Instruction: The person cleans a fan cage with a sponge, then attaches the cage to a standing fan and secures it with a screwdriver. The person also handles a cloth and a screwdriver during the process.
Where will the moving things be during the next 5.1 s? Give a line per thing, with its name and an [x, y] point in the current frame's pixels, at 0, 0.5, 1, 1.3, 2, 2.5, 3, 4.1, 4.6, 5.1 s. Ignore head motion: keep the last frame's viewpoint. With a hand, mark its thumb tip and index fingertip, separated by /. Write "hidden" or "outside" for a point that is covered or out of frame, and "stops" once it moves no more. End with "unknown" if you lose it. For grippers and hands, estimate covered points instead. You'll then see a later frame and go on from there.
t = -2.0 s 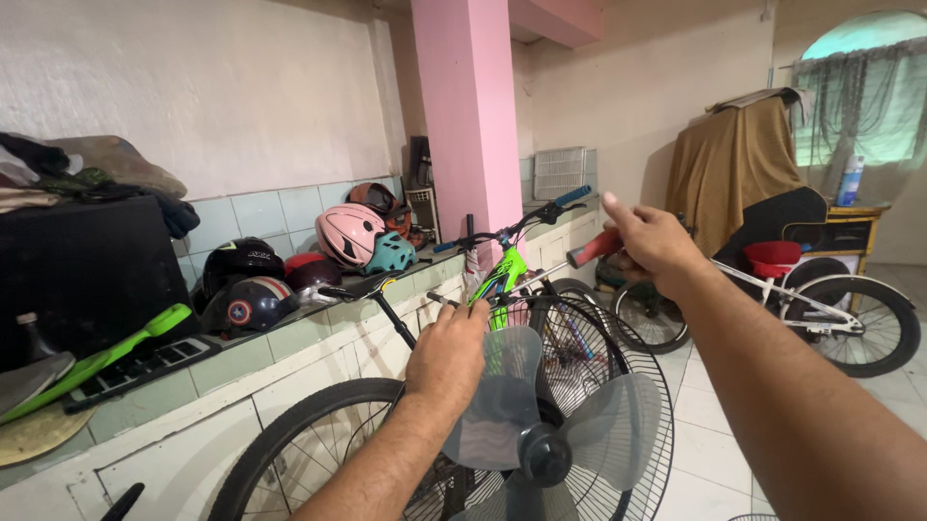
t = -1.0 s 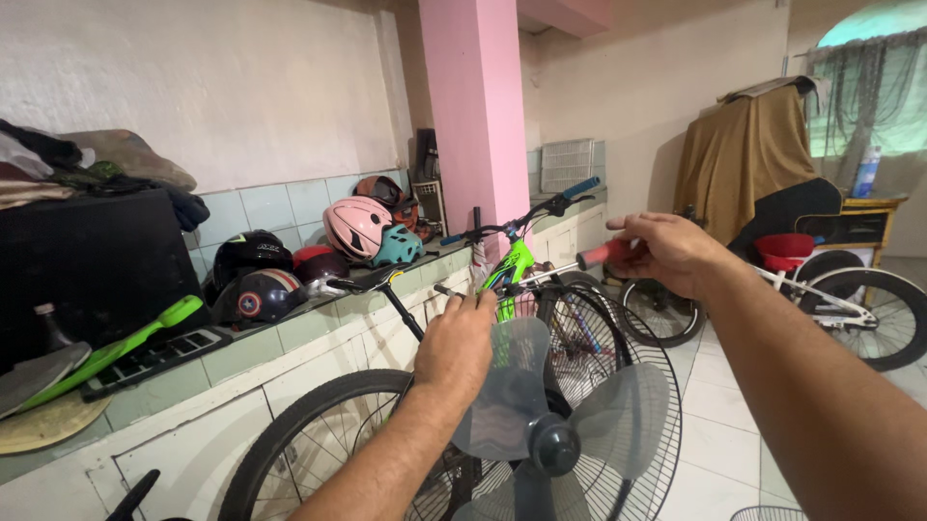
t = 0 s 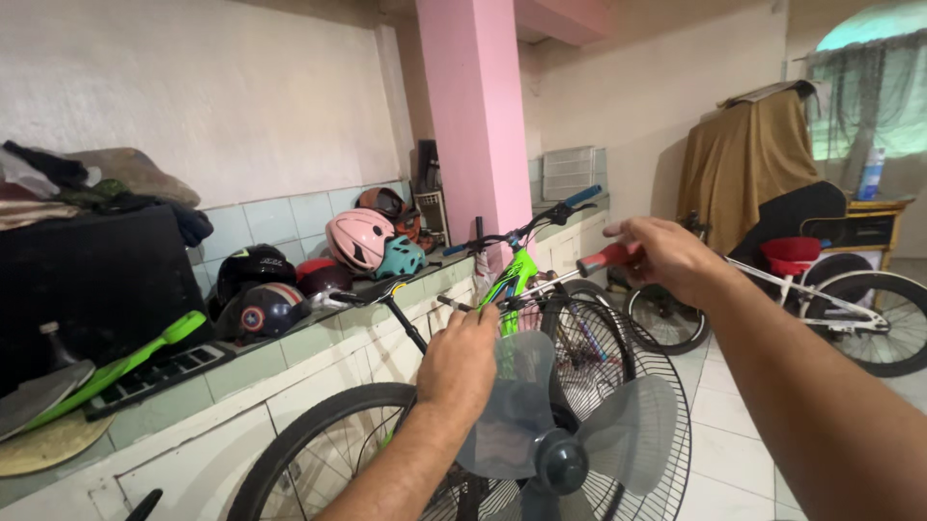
red-handled screwdriver: [592, 262] [595, 265] [595, 265] [594, 268] [590, 276] [593, 260] [596, 264] [594, 256] [596, 261] [617, 239]
right hand: [627, 230]/[608, 239] [618, 229]/[620, 241] [626, 232]/[617, 240] [617, 228]/[613, 250] [618, 244]/[598, 257] [625, 229]/[601, 228] [619, 223]/[601, 235] [630, 223]/[607, 223] [625, 219]/[605, 233] [651, 203]/[644, 199]

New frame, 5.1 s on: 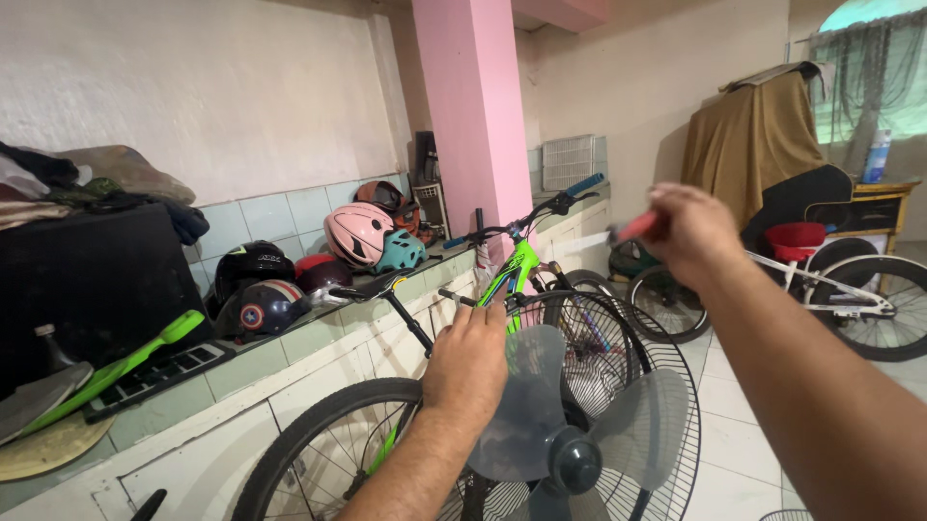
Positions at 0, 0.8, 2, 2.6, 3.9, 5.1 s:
red-handled screwdriver: [624, 232] hidden hidden hidden outside outside
black fan cage rim ring: [547, 423] [540, 429] [553, 441] [553, 443] [553, 456] [551, 459]
left hand: [492, 338]/[494, 315] [488, 336]/[493, 313] [486, 335]/[490, 308] [457, 347]/[462, 321] outside outside
right hand: [659, 193]/[652, 189] [545, 310]/[534, 291] [616, 308]/[619, 297] [671, 345]/[679, 340] [698, 483]/[708, 500] outside

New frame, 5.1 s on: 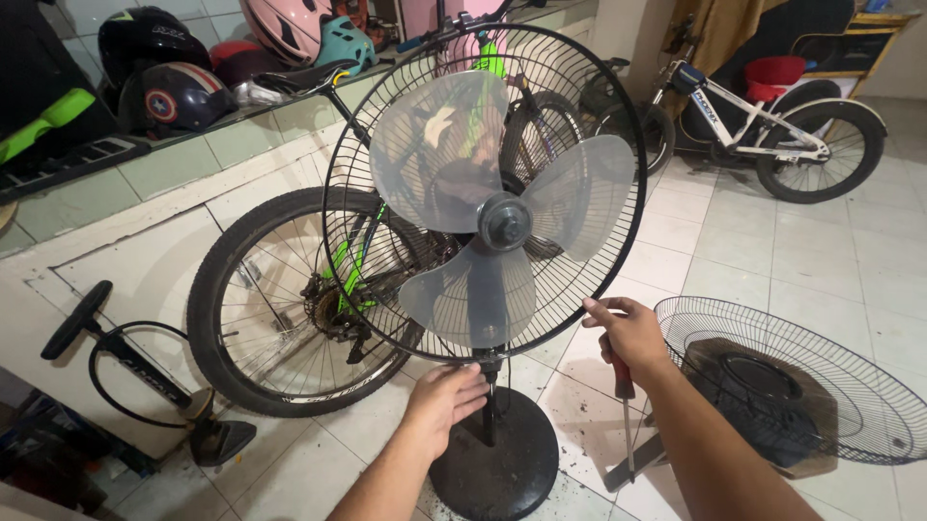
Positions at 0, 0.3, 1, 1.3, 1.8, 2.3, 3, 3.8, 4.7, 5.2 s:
red-handled screwdriver: [623, 385] [637, 386] [670, 396] [677, 374] [728, 87] outside outside outside [755, 408] [778, 410]
black wire front fan cage with logo: [765, 379] [765, 379] [765, 379] [765, 379] [765, 379] [765, 379] [765, 379] [857, 372] [884, 301] [896, 336]
black fan cage rim ring: [485, 195] [488, 199] [488, 199] [488, 199] [488, 199] [469, 210] [417, 212] stops
left hand: [473, 367]/[475, 371] [508, 404]/[514, 407] [621, 426]/[629, 443] [617, 386]/[616, 378] outside [420, 33]/[412, 29] [796, 395]/[813, 365] [782, 422]/[789, 418] [748, 304]/[742, 306] [703, 266]/[703, 273]
right hand: [588, 301]/[595, 309] [631, 302]/[625, 314] [695, 345]/[686, 348] [710, 336]/[700, 345] [798, 78]/[776, 81] outside outside outside [766, 437]/[768, 423] [808, 371]/[787, 372]

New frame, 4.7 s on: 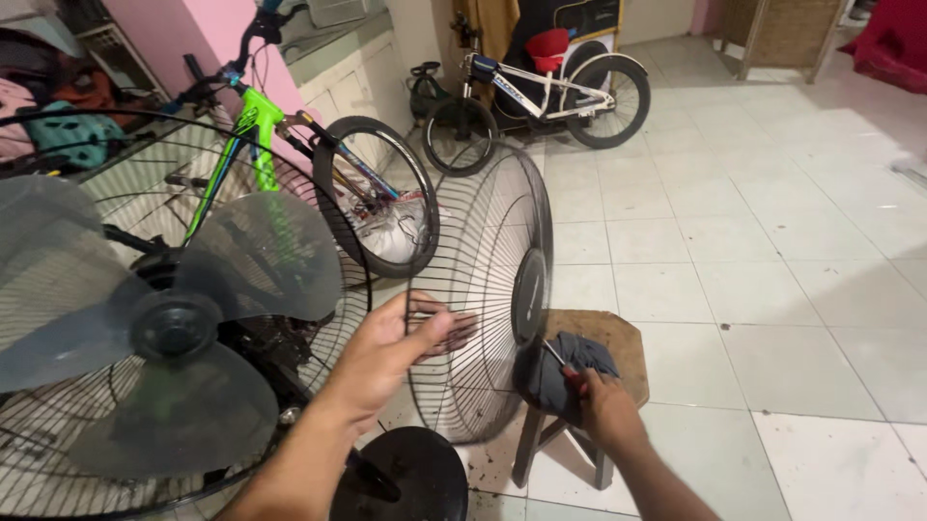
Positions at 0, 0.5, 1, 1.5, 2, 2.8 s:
red-handled screwdriver: [569, 370] [564, 377] [555, 389] [545, 403] stops
black wire front fan cage with logo: [500, 297] [459, 342] [327, 259] [213, 288] [213, 292] [218, 301]
left hand: [447, 318]/[451, 317] [325, 324]/[349, 322] outside outside outside outside
right hand: [583, 395]/[582, 380] [571, 334]/[568, 336] [474, 317]/[474, 302] [357, 344]/[363, 340] [349, 354]/[368, 349] [346, 360]/[373, 356]

